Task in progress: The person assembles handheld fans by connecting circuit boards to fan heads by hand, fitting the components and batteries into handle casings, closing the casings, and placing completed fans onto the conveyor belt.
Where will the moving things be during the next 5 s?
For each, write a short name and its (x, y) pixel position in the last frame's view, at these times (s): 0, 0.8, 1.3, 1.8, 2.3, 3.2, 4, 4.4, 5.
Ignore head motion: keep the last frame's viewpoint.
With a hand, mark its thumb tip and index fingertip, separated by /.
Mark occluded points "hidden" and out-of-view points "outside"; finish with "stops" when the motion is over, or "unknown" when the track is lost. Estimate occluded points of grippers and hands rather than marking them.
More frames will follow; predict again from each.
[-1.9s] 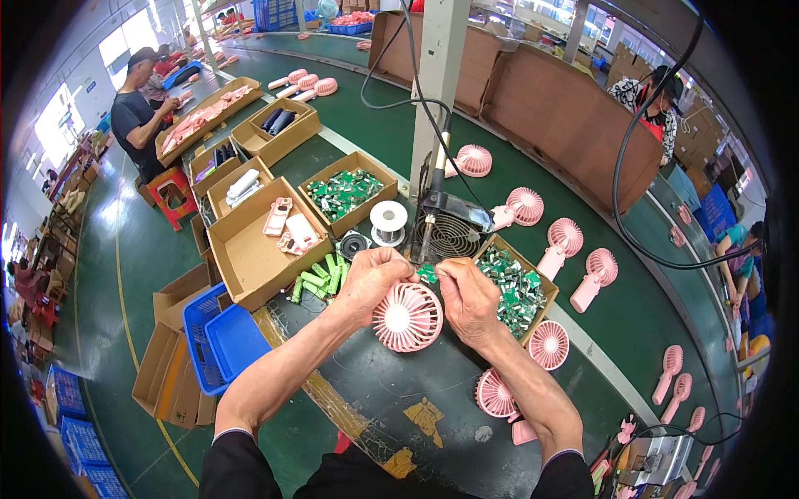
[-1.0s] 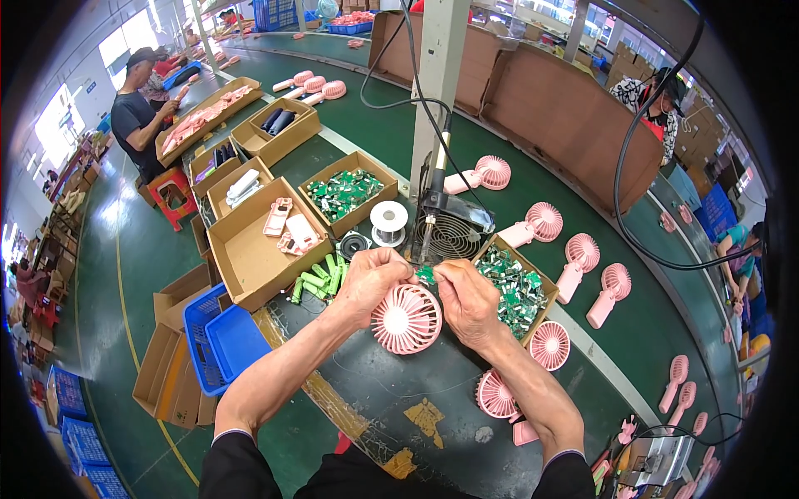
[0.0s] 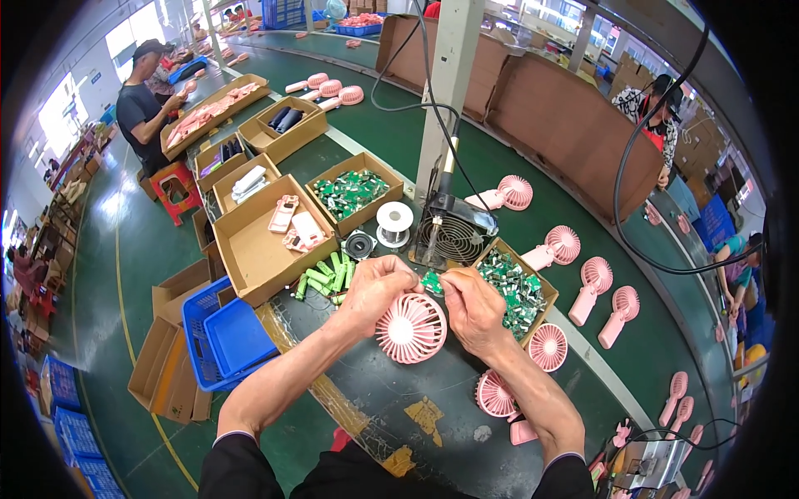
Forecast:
pink round fan head: (411, 327) (405, 381) (410, 418) (423, 412) (426, 417) (424, 412) (423, 401) stops
small green circuit board: (432, 283) (428, 332) (427, 379) (429, 366) (431, 365) (441, 362) (442, 353) stops
left hand: (413, 279)/(412, 283) (407, 328)/(410, 332) (408, 375)/(412, 374) (409, 364)/(413, 366) (414, 370)/(419, 372) (420, 364)/(423, 366) (423, 353)/(425, 357) stops
right hand: (442, 282)/(447, 278) (442, 333)/(449, 327) (443, 373)/(442, 367) (458, 367)/(454, 360) (453, 367)/(449, 361) (458, 365)/(459, 362) (452, 361)/(457, 357) (453, 357)/(456, 353) (452, 355)/(457, 351)

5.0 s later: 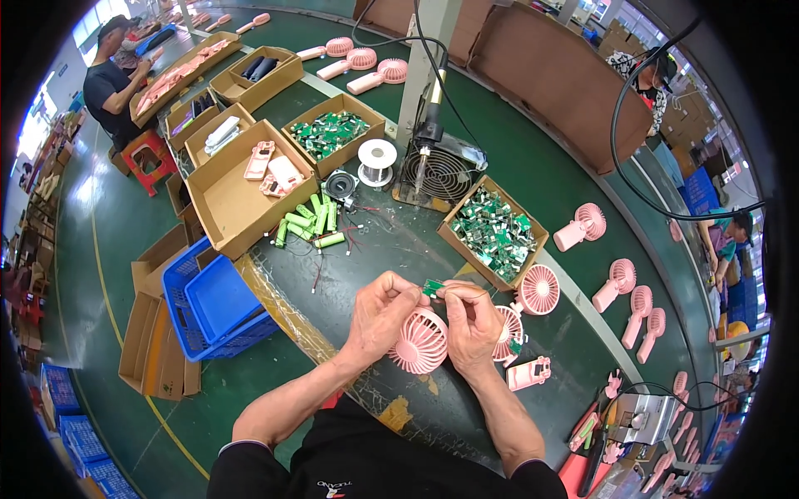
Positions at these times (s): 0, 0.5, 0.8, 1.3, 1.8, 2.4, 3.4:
pink round fan head: (417, 341) (413, 335) (410, 335) (409, 331) (409, 325) (406, 290) (399, 257)
small green circuit board: (433, 288) (429, 282) (428, 283) (428, 279) (426, 272) (425, 240) (419, 207)
left hand: (414, 292)/(417, 295) (412, 283)/(415, 287) (412, 282)/(414, 286) (412, 278)/(413, 284) (412, 271)/(411, 277) (409, 241)/(410, 244) (401, 207)/(402, 209)
right hand: (445, 295)/(450, 291) (441, 289)/(447, 284) (439, 289)/(447, 284) (438, 285)/(447, 280) (438, 279)/(446, 273) (441, 241)/(444, 241) (435, 203)/(436, 205)

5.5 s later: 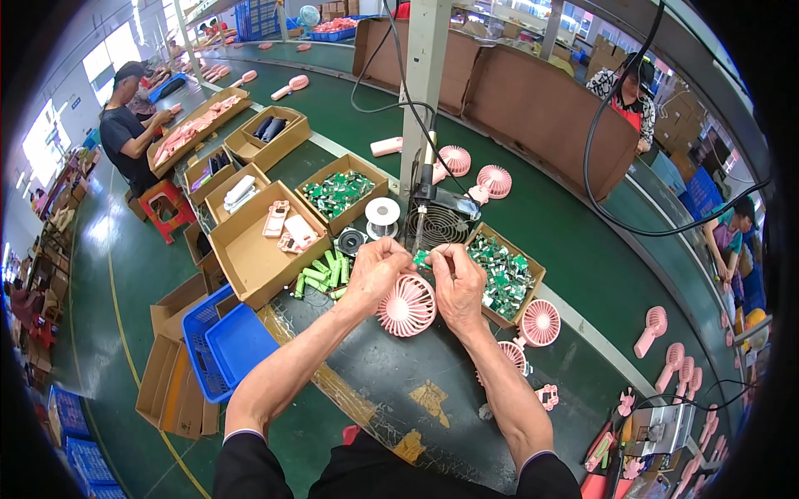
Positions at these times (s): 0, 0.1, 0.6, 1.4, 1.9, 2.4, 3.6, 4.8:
pink round fan head: (407, 304) (406, 306) (413, 317) (408, 372) (414, 391) (425, 403) (469, 452) (477, 455)
small green circuit board: (422, 258) (423, 259) (426, 269) (422, 326) (431, 345) (444, 361) (510, 421) (515, 418)
pink handle casing with green battery: (599, 450) (599, 450) (599, 450) (599, 450) (599, 450) (599, 450) (599, 450) (575, 449)
left hand: (406, 259)/(408, 259) (406, 260)/(408, 260) (410, 271)/(412, 275) (411, 328)/(409, 330) (414, 349)/(413, 352) (425, 366)/(424, 369) (506, 422)/(504, 421) (510, 420)/(514, 416)

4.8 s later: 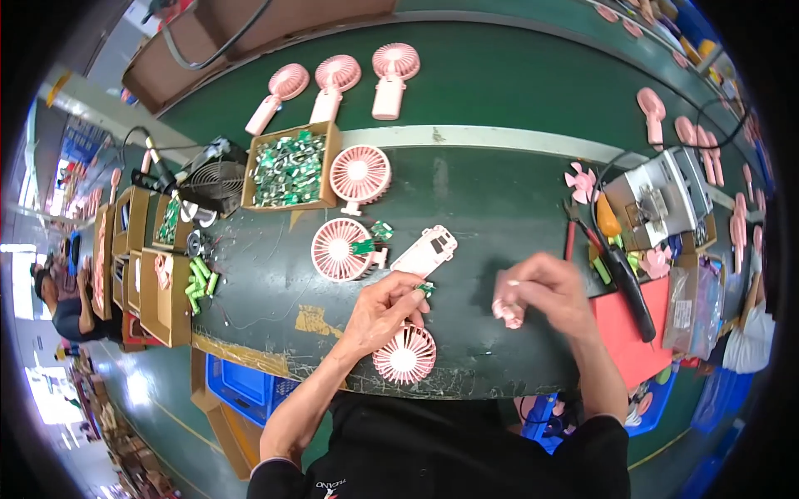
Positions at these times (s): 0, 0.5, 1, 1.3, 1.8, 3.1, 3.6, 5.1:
pink round fan head: (404, 354) (420, 356) (435, 357) (436, 356) (435, 357) (439, 360) (443, 362) (485, 238)
small green circuit board: (426, 289) (454, 306) (465, 308) (467, 307) (464, 308) (464, 316) hidden hidden
left hand: (418, 295)/(425, 287) (442, 318)/(446, 308) (457, 323)/(461, 311) (459, 320)/(464, 307) (454, 320)/(461, 309) (454, 331)/(461, 317) (460, 331)/(467, 322) (517, 320)/(512, 290)
right hand: (522, 287)/(522, 289) (480, 311)/(483, 308) (485, 309)/(490, 307) (485, 310)/(492, 310) (483, 313)/(490, 313) (483, 323)/(490, 318) (493, 318)/(499, 315) (531, 296)/(528, 283)

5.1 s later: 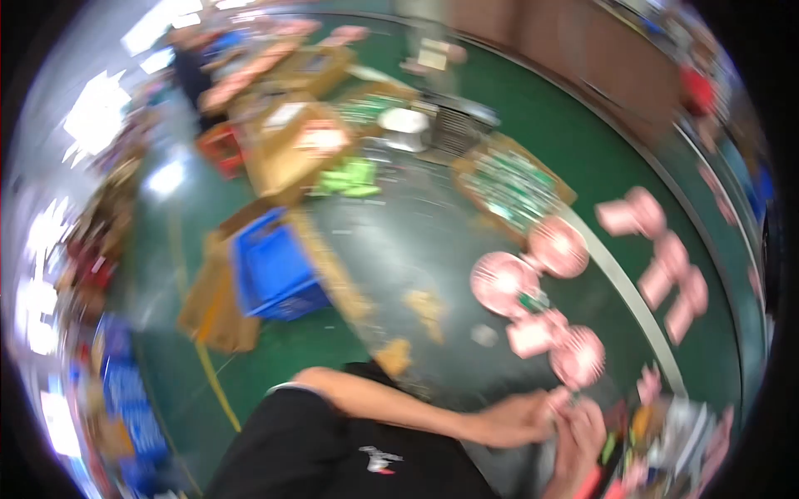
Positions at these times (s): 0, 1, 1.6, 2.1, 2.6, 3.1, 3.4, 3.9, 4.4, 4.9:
pink round fan head: (577, 357) (602, 357) (582, 368) (572, 356) (572, 342) (575, 354) (572, 350) stops
small green circuit board: hidden (558, 410) (561, 421) (551, 411) (567, 383) (565, 376) (567, 375) (559, 379) (558, 383) (553, 385)
pink handle casing with green battery: (553, 404) (526, 396) (541, 413) (542, 406) (539, 392) (541, 400) (541, 398) (534, 402) (536, 395) (539, 394)
left hand: (547, 426)/(558, 404) (528, 387)/(525, 401) (548, 402)/(546, 410) (553, 385)/(548, 397) (554, 363)/(551, 379) (556, 376)/(554, 390) (555, 377)/(552, 388) (545, 380)/(544, 392) (543, 365)/(545, 388) (546, 387)/(548, 392)
right hand: (570, 419)/(572, 408) (592, 377)/(622, 325) (610, 378)/(597, 334) (593, 358)/(587, 334) (564, 402)/(580, 381) (570, 390)/(577, 377) (563, 393)/(579, 373) (556, 394)/(568, 372) (552, 395)/(563, 372) (554, 396)/(558, 379)

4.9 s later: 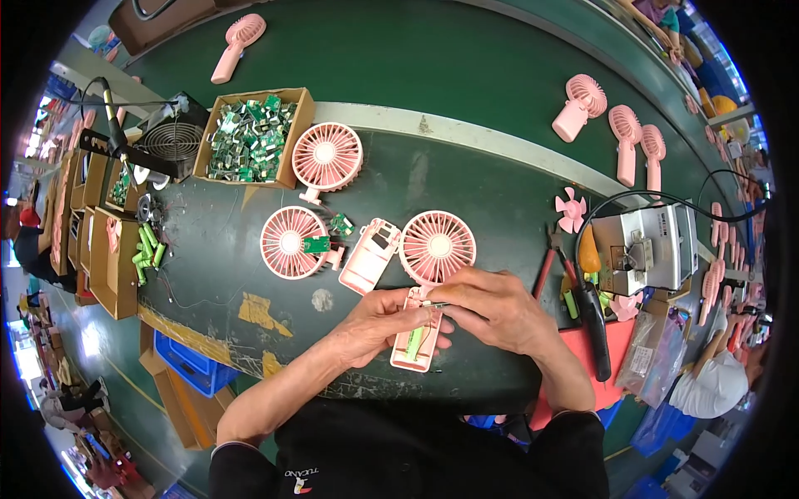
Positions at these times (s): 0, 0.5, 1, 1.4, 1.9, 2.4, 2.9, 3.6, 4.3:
pink round fan head: (437, 247) (444, 248) (446, 250) (445, 248) (444, 248) (441, 245) (441, 247) (424, 242) (296, 279)
pink handle casing with green battery: (417, 332) (424, 328) (428, 330) (431, 329) (433, 331) (433, 332) (430, 332) (426, 326) (331, 359)
left hand: (430, 311)/(445, 308) (437, 312)/(444, 308) (437, 315)/(440, 305) (436, 317)/(442, 306) (437, 316)/(447, 304) (432, 292)/(450, 308) (433, 295)/(447, 307) (432, 297)/(442, 301) (321, 340)/(335, 327)
right hand: (449, 313)/(435, 296) (458, 316)/(449, 303) (446, 313)/(448, 308) (447, 313)/(449, 308) (448, 313)/(446, 306) (458, 308)/(449, 300) (454, 310)/(452, 303) (463, 304)/(461, 297) (396, 291)/(358, 274)

